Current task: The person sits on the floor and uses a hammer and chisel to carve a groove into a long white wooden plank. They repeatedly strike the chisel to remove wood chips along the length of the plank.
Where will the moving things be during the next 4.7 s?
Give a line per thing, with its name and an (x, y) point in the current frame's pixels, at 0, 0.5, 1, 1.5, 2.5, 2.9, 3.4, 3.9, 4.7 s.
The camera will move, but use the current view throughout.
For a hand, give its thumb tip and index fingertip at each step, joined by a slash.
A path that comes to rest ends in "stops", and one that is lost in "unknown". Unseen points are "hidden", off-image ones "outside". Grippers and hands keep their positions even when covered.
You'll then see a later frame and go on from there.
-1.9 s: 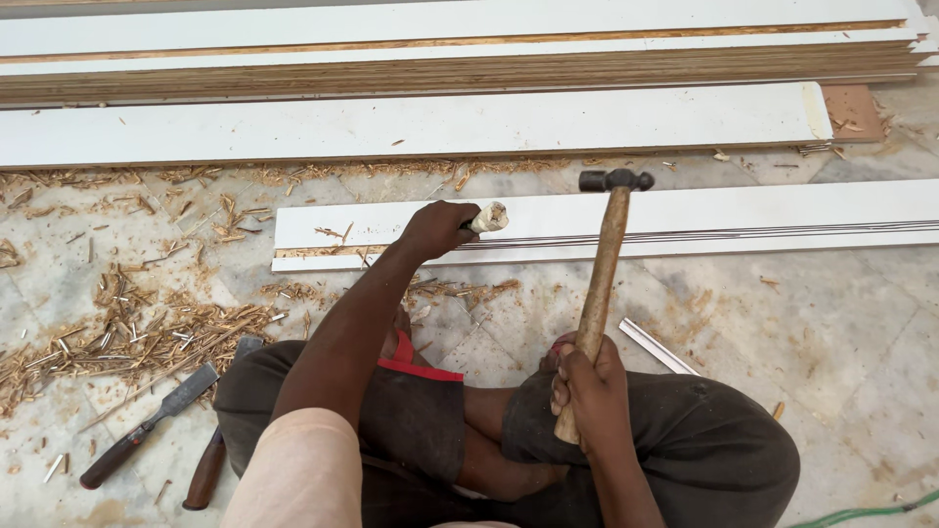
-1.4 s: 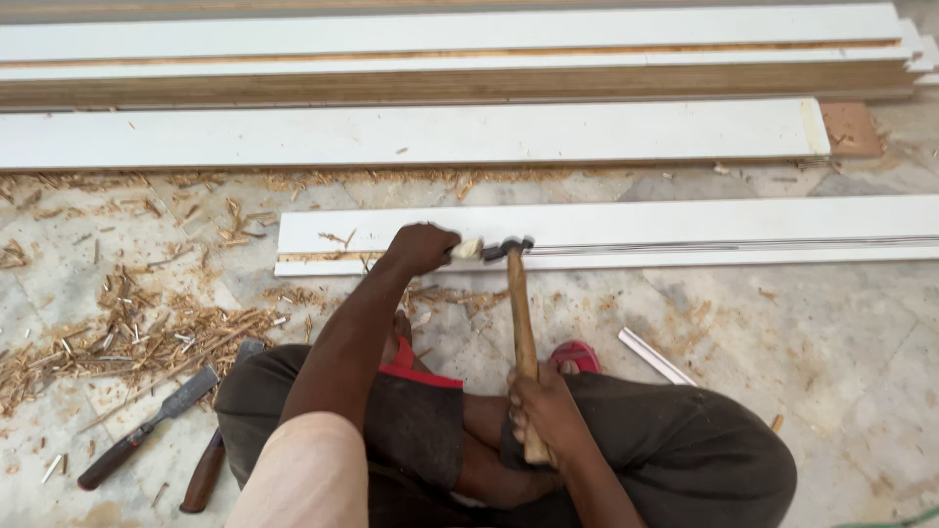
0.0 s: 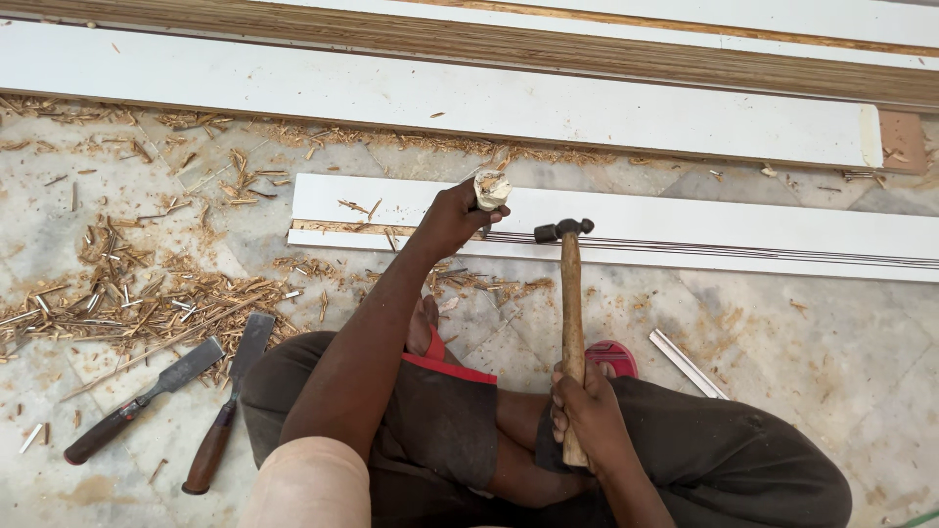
ball-peen hammer with wooden handle: (571, 323) (572, 311) (572, 286) (555, 279) (634, 265) (637, 320) (627, 312) (628, 308) (633, 294)
chisel with white-capped handle: (487, 205) (489, 208) (492, 209) (492, 212) (512, 194) (538, 208) (486, 195) (496, 206) (507, 198)
left hand: (499, 214)/(500, 199) (501, 216)/(502, 201) (503, 218)/(505, 202) (509, 221)/(505, 204) (524, 212)/(521, 189) (545, 225)/(549, 196) (500, 206)/(491, 193) (506, 219)/(503, 200) (517, 210)/(508, 193)
right hand: (555, 375)/(556, 376) (556, 373)/(560, 372) (564, 365)/(564, 351) (576, 362)/(595, 348) (619, 357)/(618, 349) (613, 361)/(614, 367) (603, 360)/(602, 365) stops

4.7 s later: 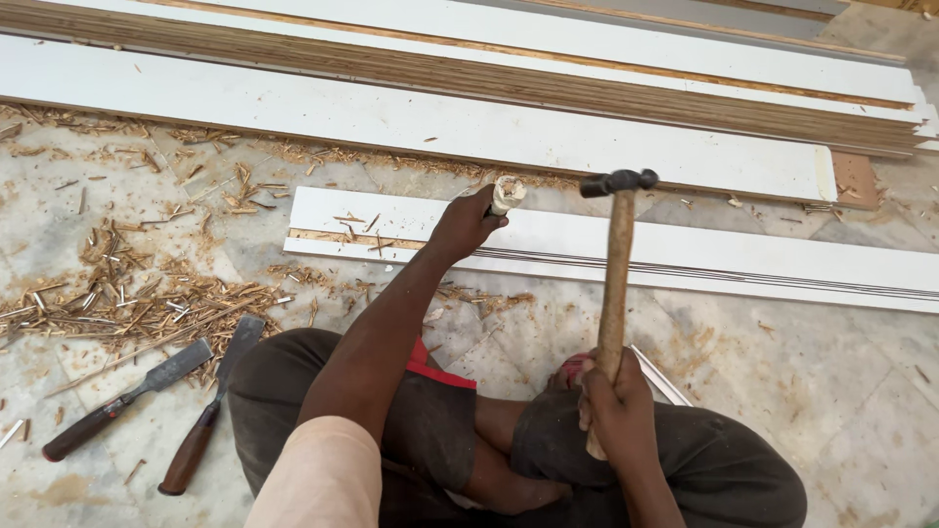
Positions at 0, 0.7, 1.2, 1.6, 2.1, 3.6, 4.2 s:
ball-peen hammer with wooden handle: (613, 296) (641, 301) (624, 299) (623, 300) (622, 300) (643, 318) (722, 307)
chisel with white-capped handle: (497, 208) (538, 216) (537, 224) (536, 225) (535, 223) (534, 230) (539, 238)
left hand: (506, 220)/(498, 204) (550, 228)/(547, 204) (548, 235)/(547, 211) (548, 234)/(546, 216) (545, 234)/(543, 215) (541, 243)/(542, 222) (538, 251)/(543, 233)
right hand: (587, 365)/(589, 362) (607, 358)/(606, 357) (594, 358)/(594, 364) (593, 360)/(591, 361) (593, 357)/(590, 360) (616, 374)/(616, 378) (677, 368)/(674, 366)

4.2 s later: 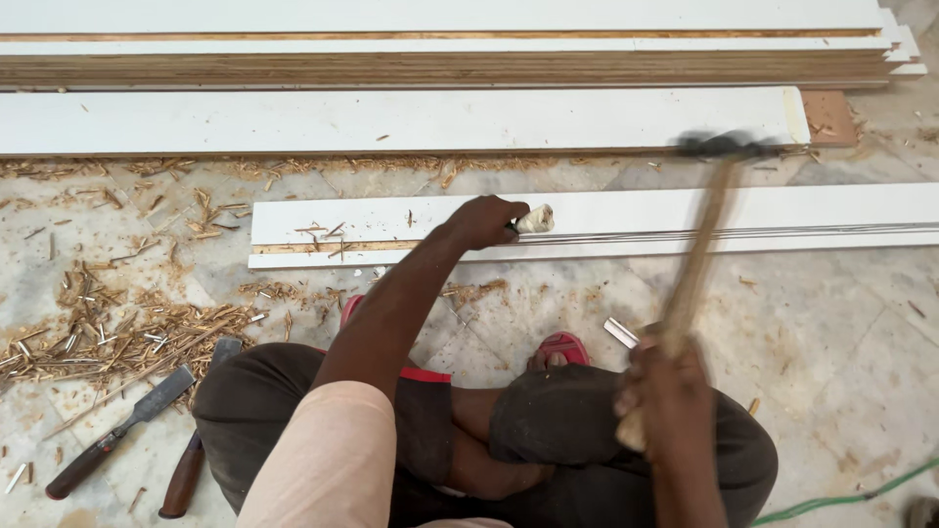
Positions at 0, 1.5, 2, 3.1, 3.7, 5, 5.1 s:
ball-peen hammer with wooden handle: (690, 279) (739, 284) (565, 306) (639, 291) (672, 281) (603, 282) (603, 279)
chisel with white-capped handle: (515, 226) (494, 217) (494, 220) (489, 215) (493, 214) (476, 215) (475, 214)
left hand: (514, 239)/(519, 220) (501, 231)/(502, 207) (501, 232)/(504, 209) (497, 230)/(501, 206) (505, 226)/(499, 206) (493, 223)/(485, 207) (493, 223)/(484, 206)
right hand: (648, 347)/(646, 345) (679, 343)/(675, 336) (549, 360)/(552, 358) (601, 340)/(602, 343) (622, 340)/(621, 334) (570, 347)/(572, 349) (569, 347)/(573, 345)

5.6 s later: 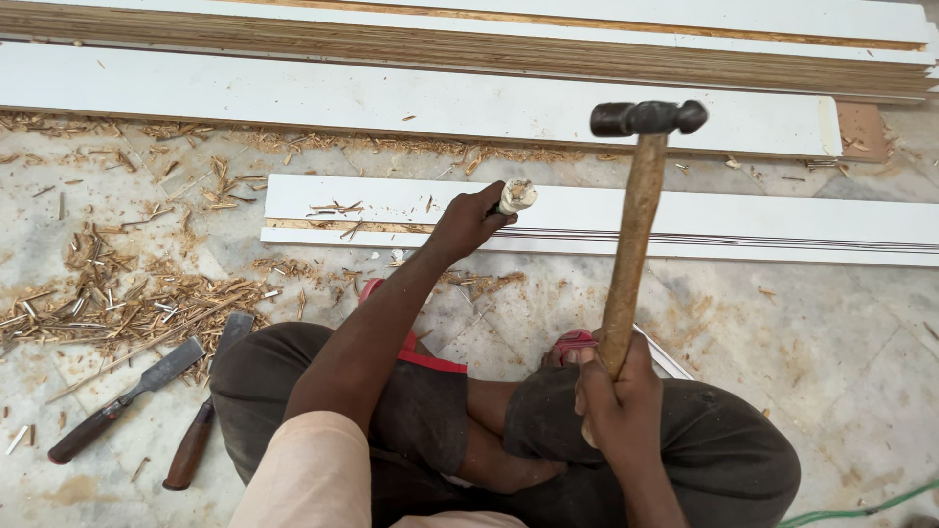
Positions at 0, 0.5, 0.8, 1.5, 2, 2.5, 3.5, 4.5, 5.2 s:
ball-peen hammer with wooden handle: (629, 257) (633, 260) (611, 271) (607, 294) (634, 293) (599, 286) (613, 289) (558, 316) (579, 315)
chisel with white-capped handle: (500, 207) (504, 211) (506, 211) (523, 216) (521, 220) (469, 220) (517, 211) (286, 203) (433, 212)
left hand: (516, 217)/(509, 199) (516, 221)/(513, 200) (518, 223)/(510, 204) (528, 229)/(530, 209) (522, 234)/(526, 216) (472, 232)/(471, 217) (524, 225)/(519, 207) (295, 193)/(299, 184) (447, 214)/(441, 189)
right hand: (587, 354)/(595, 350) (593, 355)/(602, 347) (594, 353)/(597, 347) (587, 348)/(586, 346) (601, 345)/(602, 348) (575, 345)/(573, 344) (576, 344)/(579, 345) (544, 349)/(546, 357) (574, 337)/(562, 341)

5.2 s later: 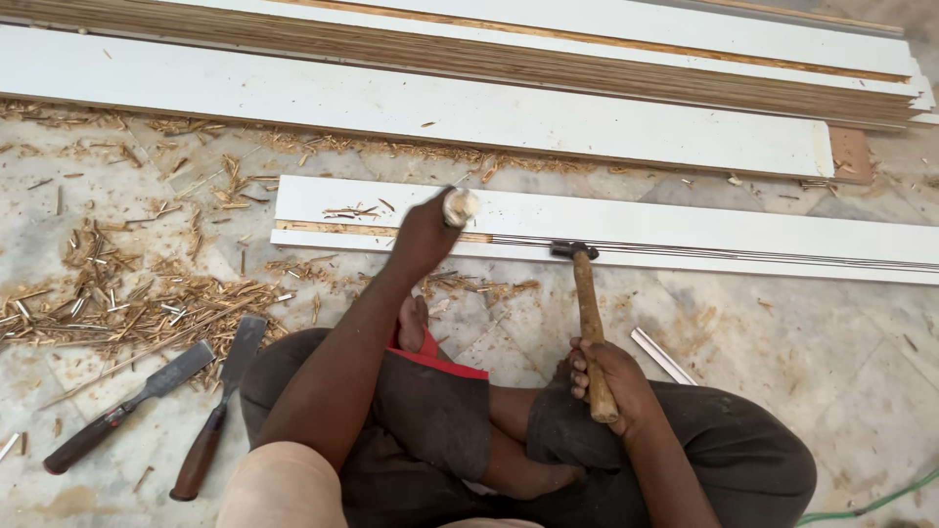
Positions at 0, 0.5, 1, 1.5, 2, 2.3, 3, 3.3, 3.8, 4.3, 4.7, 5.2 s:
ball-peen hammer with wooden handle: (590, 318) (598, 318) (598, 320) (594, 320) (596, 322) (592, 329) (578, 328) (569, 330) (570, 329) (589, 333) (592, 307) (603, 292)
chisel with white-capped handle: (448, 214) (446, 196) (442, 194) (472, 255) (462, 241) (458, 252) (419, 234) (361, 236) (417, 199) (384, 225) (385, 223) (404, 236)
long white plank with scored lines: (605, 233) (605, 233) (605, 233) (605, 233) (605, 233) (605, 233) (598, 228) (534, 232) (560, 232) stops
left hand: (462, 217)/(457, 191) (464, 202)/(459, 175) (469, 202)/(456, 187) (495, 274)/(499, 246) (490, 260)/(492, 239) (477, 273)/(489, 249) (448, 246)/(449, 244) (390, 239)/(389, 237) (446, 207)/(431, 181) (419, 237)/(415, 185) (424, 237)/(419, 188) (443, 246)/(435, 199)
right hand: (586, 340)/(572, 343) (596, 341)/(584, 343) (594, 342)/(584, 345) (583, 335)/(580, 336) (576, 331)/(574, 338) (571, 337)/(570, 342) (569, 335)/(565, 343) (563, 338)/(558, 347) (556, 341)/(556, 344) (574, 341)/(574, 346) (577, 317)/(578, 322) (586, 299)/(587, 303)

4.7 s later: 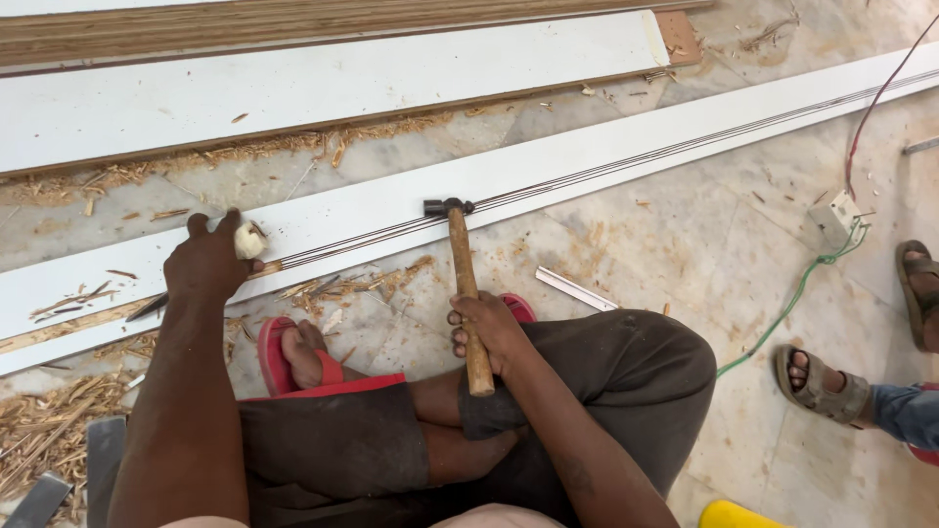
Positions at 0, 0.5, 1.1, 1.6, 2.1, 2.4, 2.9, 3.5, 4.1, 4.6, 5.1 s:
ball-peen hammer with wooden handle: (465, 283) (472, 263) (459, 289) (460, 288) (459, 286) (460, 286) (462, 287) (429, 287) (425, 291) (432, 294) (432, 296)
chisel with white-capped handle: (205, 267) (235, 274) (337, 217) (332, 216) (333, 214) (333, 213) (339, 218) stops
left hand: (263, 267)/(234, 212) (289, 270)/(258, 219) (361, 223)/(343, 184) (351, 223)/(331, 196) (352, 225)/(327, 189) (351, 223)/(330, 191) (356, 228)/(347, 207) (355, 229)/(347, 217) (356, 229)/(348, 212) (361, 232)/(353, 218) (361, 233)/(353, 219)
right hand: (454, 300)/(457, 302) (458, 277)/(462, 279) (447, 309)/(448, 306) (447, 309)/(447, 304) (447, 308)/(447, 303) (446, 308)/(447, 302) (447, 307)/(451, 307) (425, 341)/(433, 326) (419, 344)/(432, 319) (430, 348)/(438, 336) (431, 350)/(439, 329)

